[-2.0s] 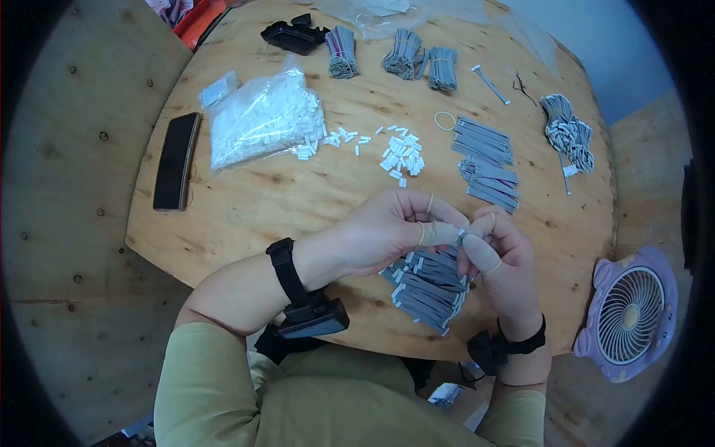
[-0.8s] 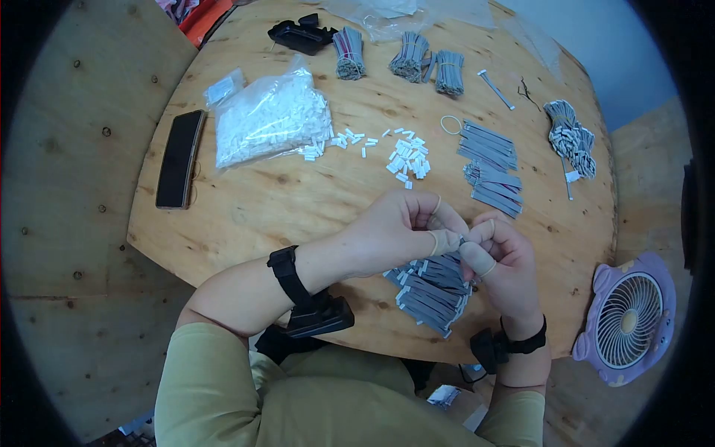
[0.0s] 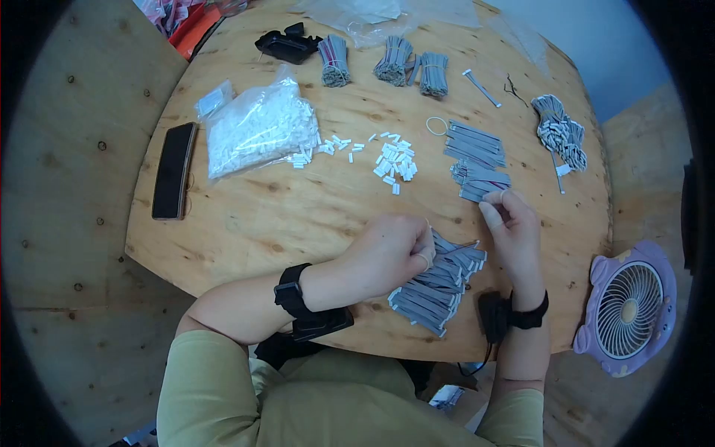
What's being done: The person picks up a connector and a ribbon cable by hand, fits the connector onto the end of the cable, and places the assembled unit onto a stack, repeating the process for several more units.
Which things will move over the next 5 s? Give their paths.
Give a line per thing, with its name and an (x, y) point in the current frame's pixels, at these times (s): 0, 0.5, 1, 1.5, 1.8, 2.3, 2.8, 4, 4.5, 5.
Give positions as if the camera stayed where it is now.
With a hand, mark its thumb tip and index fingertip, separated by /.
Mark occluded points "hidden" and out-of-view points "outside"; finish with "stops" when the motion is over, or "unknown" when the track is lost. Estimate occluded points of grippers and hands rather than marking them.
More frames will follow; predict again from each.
grey ribbon cable: (479, 199) (483, 200) (490, 201) (472, 215) (466, 219) (464, 220) (456, 233) (458, 231) (456, 240) (453, 244)
small white connector: (395, 189) (395, 189) (395, 189) (395, 189) (398, 189) (405, 187) (442, 226) (454, 226) (451, 238) (451, 241)
left hand: (427, 251)/(422, 250) (420, 267)/(418, 265) (390, 192)/(388, 179) (394, 186)/(392, 175) (400, 198)/(395, 178) (407, 198)/(400, 189) (441, 227)/(443, 225) (447, 227)/(452, 227) (440, 227)/(448, 226) (442, 236)/(452, 233)
right hand: (488, 207)/(491, 206) (486, 204)/(491, 197) (493, 198)/(496, 196) (473, 221)/(469, 207) (467, 225)/(464, 211) (462, 225)/(462, 221) (462, 238)/(458, 236) (461, 237)/(459, 235) (462, 246)/(460, 246) (460, 254)/(459, 251)

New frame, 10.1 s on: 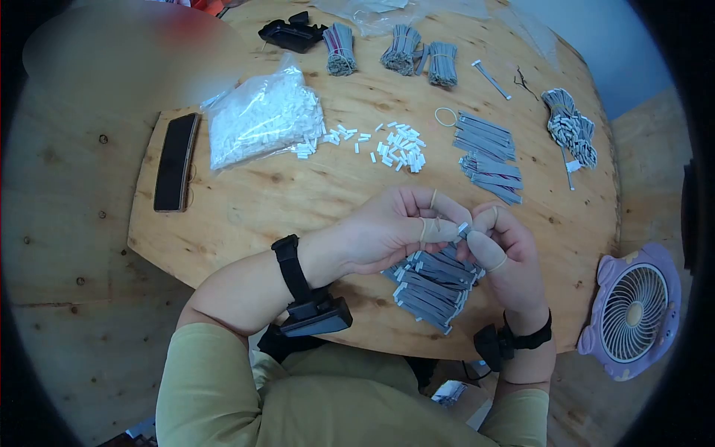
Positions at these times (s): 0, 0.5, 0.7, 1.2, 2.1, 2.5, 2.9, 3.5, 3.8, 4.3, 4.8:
grey ribbon cable: (467, 235) (466, 234) (466, 234) (467, 235) (468, 236) (469, 236) (469, 236) (466, 235) (465, 236) (467, 209) (486, 231)
small white connector: (463, 227) (463, 226) (463, 226) (464, 227) (466, 229) (465, 227) (466, 227) (463, 227) (461, 229) (442, 203) (466, 254)
right hand: (475, 238)/(478, 243) (475, 237)/(477, 242) (475, 237)/(477, 242) (475, 239)/(478, 243) (479, 237)/(480, 243) (475, 238)/(479, 243) (476, 235)/(479, 242) (473, 236)/(474, 240) (471, 236)/(473, 240) (496, 222)/(493, 211) (500, 213)/(498, 204)

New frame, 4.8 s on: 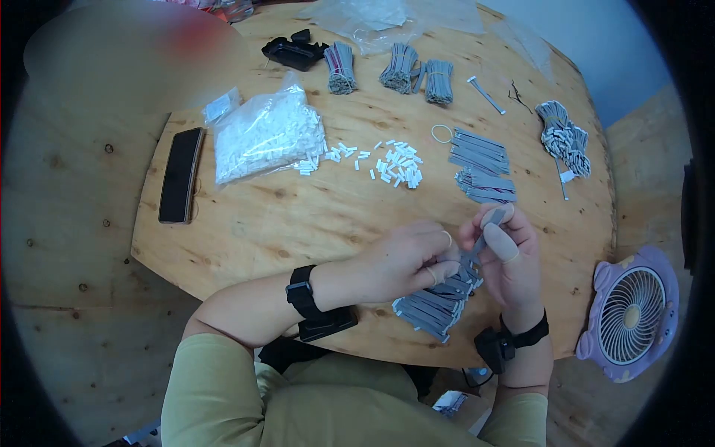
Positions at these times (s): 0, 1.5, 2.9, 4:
grey ribbon cable: (479, 242) (460, 250) (461, 244) (456, 253)
small white connector: hidden hidden (435, 228) (451, 249)
left hand: (452, 268)/(451, 257) (450, 238)/(449, 243) (429, 222)/(433, 225) (443, 246)/(450, 243)
right hand: (491, 226)/(490, 217) (462, 256)/(460, 253) (462, 249)/(462, 250) (458, 261)/(458, 257)

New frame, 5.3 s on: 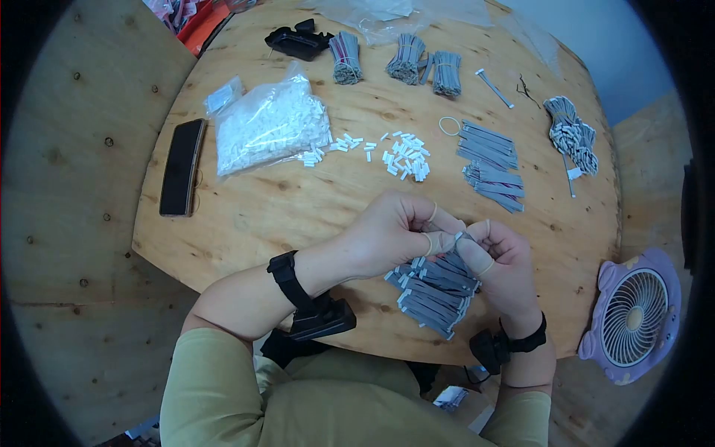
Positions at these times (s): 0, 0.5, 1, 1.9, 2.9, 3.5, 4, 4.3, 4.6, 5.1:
grey ribbon cable: (464, 241) (462, 238) (459, 240) (465, 245) (465, 243) (465, 245) (465, 248) (473, 247) (461, 258) (461, 258)
left hand: (450, 243)/(459, 235) (455, 235)/(461, 227) (448, 234)/(457, 224) (456, 239)/(468, 232) (458, 241)/(467, 230) (455, 244)/(467, 232) (456, 236)/(456, 236) (445, 245)/(437, 245) (432, 249)/(425, 247) (398, 183)/(392, 171)
right hand: (466, 246)/(462, 246) (467, 241)/(467, 237) (474, 238)/(473, 242) (475, 247)/(477, 250) (471, 248)/(475, 253) (472, 245)/(473, 250) (464, 253)/(467, 251) (501, 212)/(500, 214) (502, 196)/(505, 185) (512, 194)/(514, 190)

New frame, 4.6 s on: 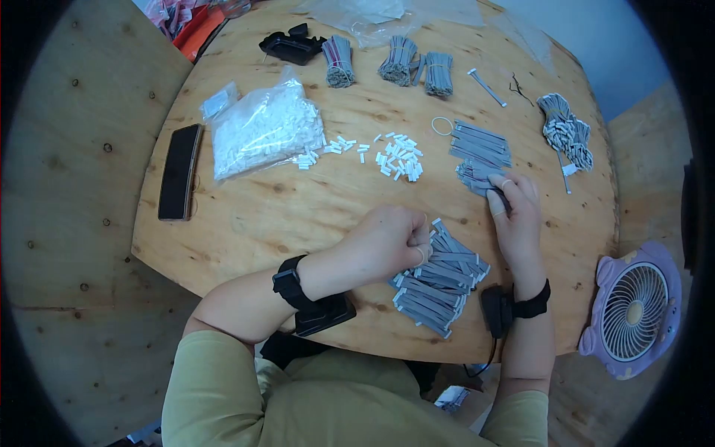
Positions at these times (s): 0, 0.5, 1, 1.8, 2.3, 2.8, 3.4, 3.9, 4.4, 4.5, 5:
grey ribbon cable: (487, 191) (493, 195) (485, 202) (467, 232) (463, 234) (463, 234) (461, 233) (462, 232) (460, 239) stops
small white connector: hidden (397, 176) (398, 180) (449, 228) (455, 229) (456, 231) (456, 228) (457, 228) (455, 236) stops
left hand: (426, 247)/(419, 245) (391, 183)/(385, 172) (401, 174)/(394, 169) (449, 226)/(452, 224) (452, 229)/(456, 229) (452, 227)/(452, 231) (450, 223)/(453, 226) (450, 222)/(454, 225) (448, 224)/(454, 224) (448, 225)/(455, 227) (448, 230)/(458, 226)
right hand: (495, 194)/(498, 182) (505, 192)/(507, 187) (490, 210)/(488, 199) (469, 240)/(469, 235) (466, 240)/(465, 239) (465, 241)/(462, 240) (463, 242)/(462, 237) (468, 237)/(466, 235) (465, 247)/(466, 246) stops

